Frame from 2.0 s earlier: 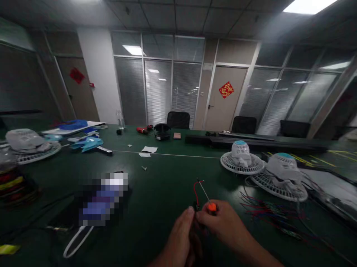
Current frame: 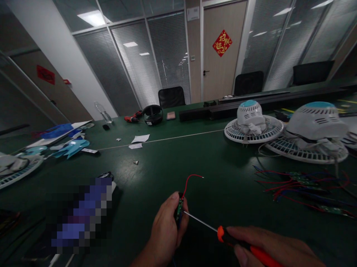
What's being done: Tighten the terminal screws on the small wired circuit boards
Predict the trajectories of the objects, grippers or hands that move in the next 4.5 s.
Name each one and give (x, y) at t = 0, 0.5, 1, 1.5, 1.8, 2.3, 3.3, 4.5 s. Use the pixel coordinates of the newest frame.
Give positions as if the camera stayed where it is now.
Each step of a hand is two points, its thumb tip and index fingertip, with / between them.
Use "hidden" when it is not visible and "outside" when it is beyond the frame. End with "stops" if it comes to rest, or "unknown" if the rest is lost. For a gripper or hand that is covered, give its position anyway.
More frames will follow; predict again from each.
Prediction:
left hand: (177, 192)/(185, 203) (179, 197)/(186, 212) (181, 196)/(186, 213) (181, 197)/(187, 211) (184, 196)/(189, 211) (177, 196)/(186, 210) (180, 196)/(187, 211) (181, 199)/(188, 212)

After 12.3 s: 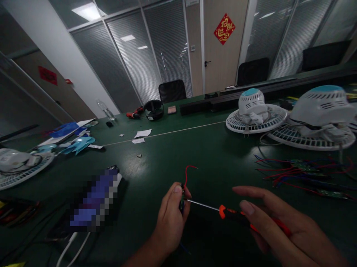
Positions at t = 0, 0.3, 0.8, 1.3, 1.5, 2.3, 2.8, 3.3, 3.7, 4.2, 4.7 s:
right hand: (242, 205)/(232, 191) (243, 208)/(234, 193) (241, 207)/(233, 190) (240, 208)/(235, 191) (243, 208)/(232, 193) (242, 211)/(232, 192) (243, 213)/(233, 192) (245, 205)/(235, 186) (244, 206)/(234, 187) (240, 207)/(235, 185) (245, 204)/(234, 186)

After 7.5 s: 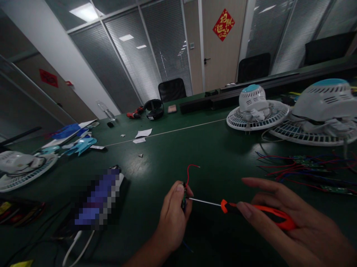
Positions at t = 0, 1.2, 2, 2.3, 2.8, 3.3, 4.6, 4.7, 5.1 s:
right hand: (242, 203)/(241, 185) (244, 203)/(239, 186) (250, 198)/(244, 175) (249, 200)/(246, 171) (245, 204)/(245, 171) (250, 198)/(245, 174) (249, 204)/(238, 178) (248, 202)/(238, 177) (247, 200)/(242, 177)

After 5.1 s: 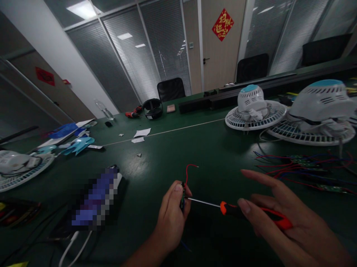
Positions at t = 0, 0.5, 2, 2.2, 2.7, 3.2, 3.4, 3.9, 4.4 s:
right hand: (245, 199)/(240, 176) (243, 203)/(238, 179) (254, 202)/(244, 171) (251, 202)/(240, 175) (246, 203)/(240, 175) (244, 202)/(240, 175) (242, 201)/(237, 177) (244, 200)/(237, 176) (243, 203)/(239, 175)

